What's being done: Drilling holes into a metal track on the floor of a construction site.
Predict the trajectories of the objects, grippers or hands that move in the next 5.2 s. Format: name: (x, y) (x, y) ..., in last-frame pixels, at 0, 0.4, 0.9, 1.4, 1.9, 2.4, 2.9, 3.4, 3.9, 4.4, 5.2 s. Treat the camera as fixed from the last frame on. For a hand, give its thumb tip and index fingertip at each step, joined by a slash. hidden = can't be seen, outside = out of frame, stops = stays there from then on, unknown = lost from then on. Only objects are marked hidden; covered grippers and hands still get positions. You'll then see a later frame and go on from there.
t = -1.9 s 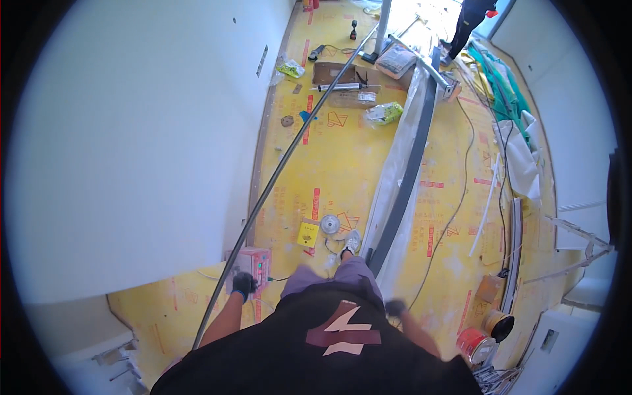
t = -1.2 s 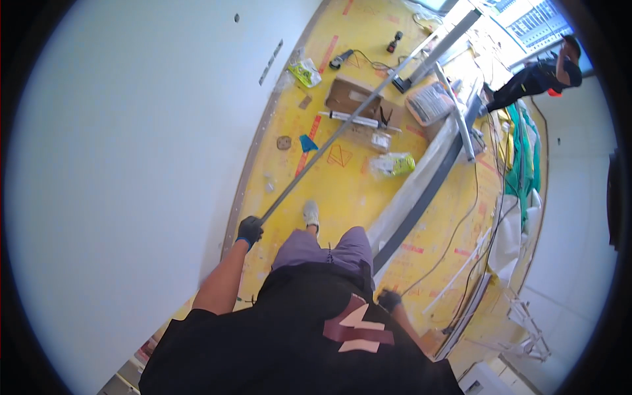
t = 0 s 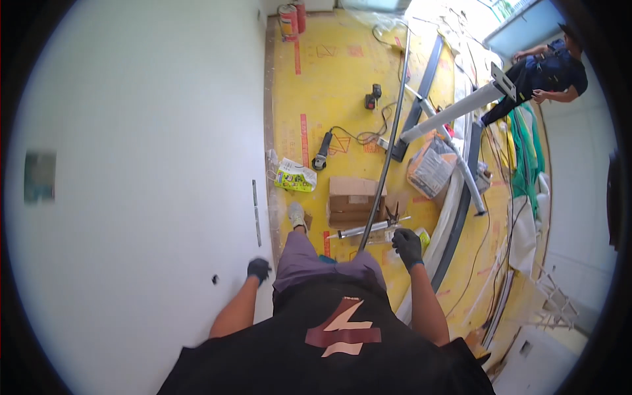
black and red cordless drill: (372, 97) (372, 97) (372, 97) (372, 97) (372, 97) (372, 97) (359, 104) (364, 106) (425, 90) (420, 89) (405, 115)
left hand: (272, 258)/(272, 259) (273, 135)/(278, 138) (286, 56)/(287, 59) (297, 21)/(294, 21) (394, 37)/(390, 37) (429, 102)/(426, 101) (433, 101)/(433, 104) (452, 112)/(449, 112) (447, 110)/(442, 111) (444, 109)/(439, 110) (414, 144)/(411, 140)
right hand: (399, 235)/(397, 235) (372, 255)/(370, 258) (365, 120)/(362, 126) (379, 56)/(374, 59) (378, 70)/(374, 68) (362, 80)/(358, 85) (360, 100)/(356, 111) (358, 110)/(362, 113) (424, 89)/(429, 94) (416, 86)/(422, 92) (415, 118)/(414, 120)

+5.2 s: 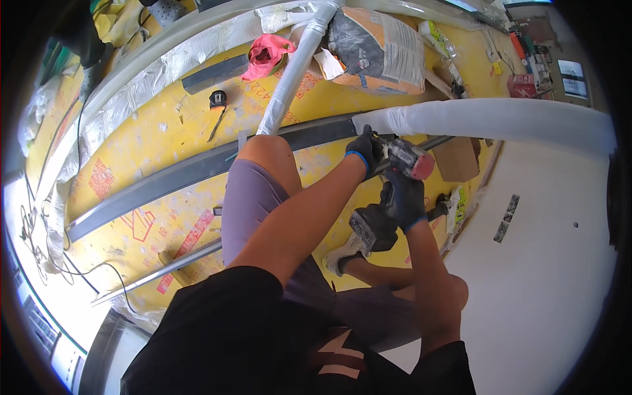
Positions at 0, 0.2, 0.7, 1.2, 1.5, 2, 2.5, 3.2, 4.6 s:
black and red cordless drill: (395, 188) (374, 158) (361, 143) (369, 142) (354, 138) (350, 141) (362, 143) (353, 145) (361, 148)
left hand: (360, 120)/(365, 130) (342, 115)/(343, 122) (338, 121)/(340, 119) (342, 122)/(347, 119) (332, 119)/(340, 117) (313, 149)/(303, 120) (308, 137)/(303, 117) (300, 138)/(299, 120) (305, 141)/(301, 119)
right hand: (385, 167)/(386, 165) (361, 142)/(365, 144) (350, 132)/(356, 132) (355, 129)/(356, 131) (340, 123)/(344, 126) (344, 115)/(343, 124) (349, 119)/(348, 130) (344, 119)/(342, 139) (353, 136)/(355, 137)

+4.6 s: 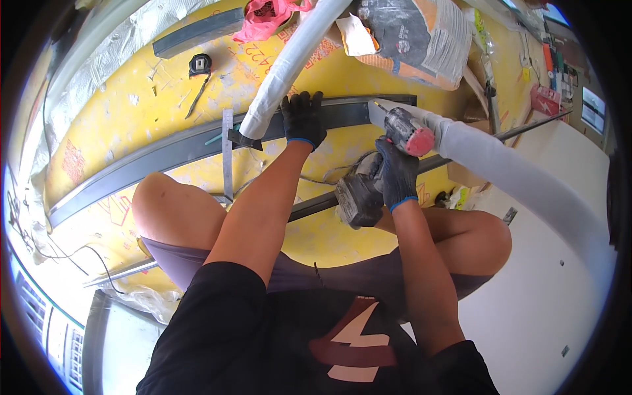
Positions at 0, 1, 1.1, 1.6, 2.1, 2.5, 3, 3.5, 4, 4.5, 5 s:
black and red cordless drill: (387, 160) (375, 194) (379, 196) (354, 147) (336, 138) (345, 149) (375, 184) (371, 191) (374, 156) (375, 154) (374, 148)
long metal screw: hidden hidden hidden hidden hidden hidden (331, 117) (356, 124) hidden hidden hidden
left hand: (319, 122)/(319, 96) (301, 137)/(308, 125) (300, 119)/(303, 112) (297, 121)/(298, 110) (294, 121)/(293, 108) (298, 116)/(292, 106) (328, 107)/(332, 115) (344, 108)/(352, 117) (367, 107)/(374, 108) (364, 108)/(373, 109) (361, 126)/(364, 126)
right hand: (380, 141)/(383, 141) (372, 181)/(372, 177) (372, 181)/(373, 177) (337, 131)/(339, 137) (327, 120)/(330, 123) (336, 130)/(338, 135) (367, 167)/(365, 164) (371, 173)/(368, 170) (371, 134)/(371, 139) (370, 135)/(371, 140) (371, 127)/(372, 132)

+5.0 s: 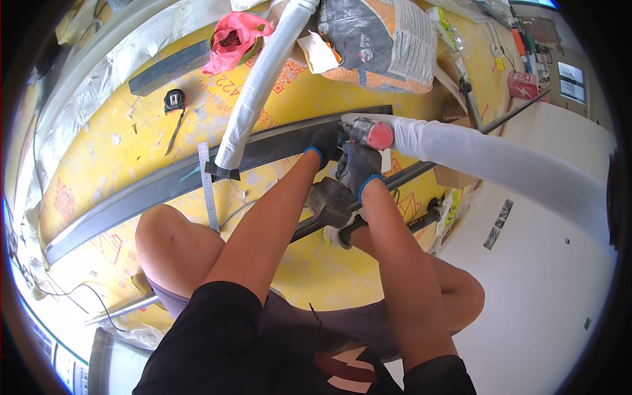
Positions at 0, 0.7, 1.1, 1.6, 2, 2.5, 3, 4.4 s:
black and red cordless drill: (354, 164) (357, 157) (355, 158) (362, 156) (362, 155) (365, 155) (362, 158) (434, 261)
left hand: (340, 144)/(343, 144) (297, 145)/(291, 123) (294, 146)/(288, 125) (300, 147)/(295, 122) (299, 147)/(293, 122) (300, 145)/(296, 122) (299, 145)/(294, 122) (292, 114)/(295, 106)
right hand: (348, 142)/(349, 147) (348, 139)/(346, 153) (346, 134)/(343, 144) (354, 131)/(350, 139) (356, 130)/(352, 138) (354, 136)/(354, 143) (353, 134)/(351, 142) (433, 258)/(426, 257)

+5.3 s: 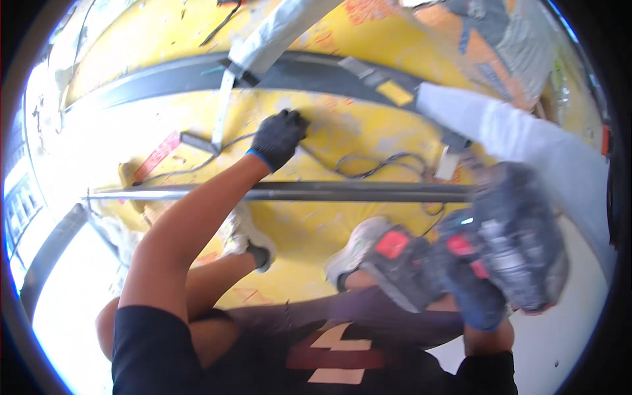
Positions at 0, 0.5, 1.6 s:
black and red cordless drill: (479, 252) (416, 274) (487, 224)
long metal screw: hidden (234, 187) (425, 76)
left hand: (301, 134)/(302, 129) (314, 124)/(311, 114) (209, 81)/(288, 24)
right hand: (489, 238)/(482, 210) (403, 254)/(379, 250) (491, 217)/(476, 211)

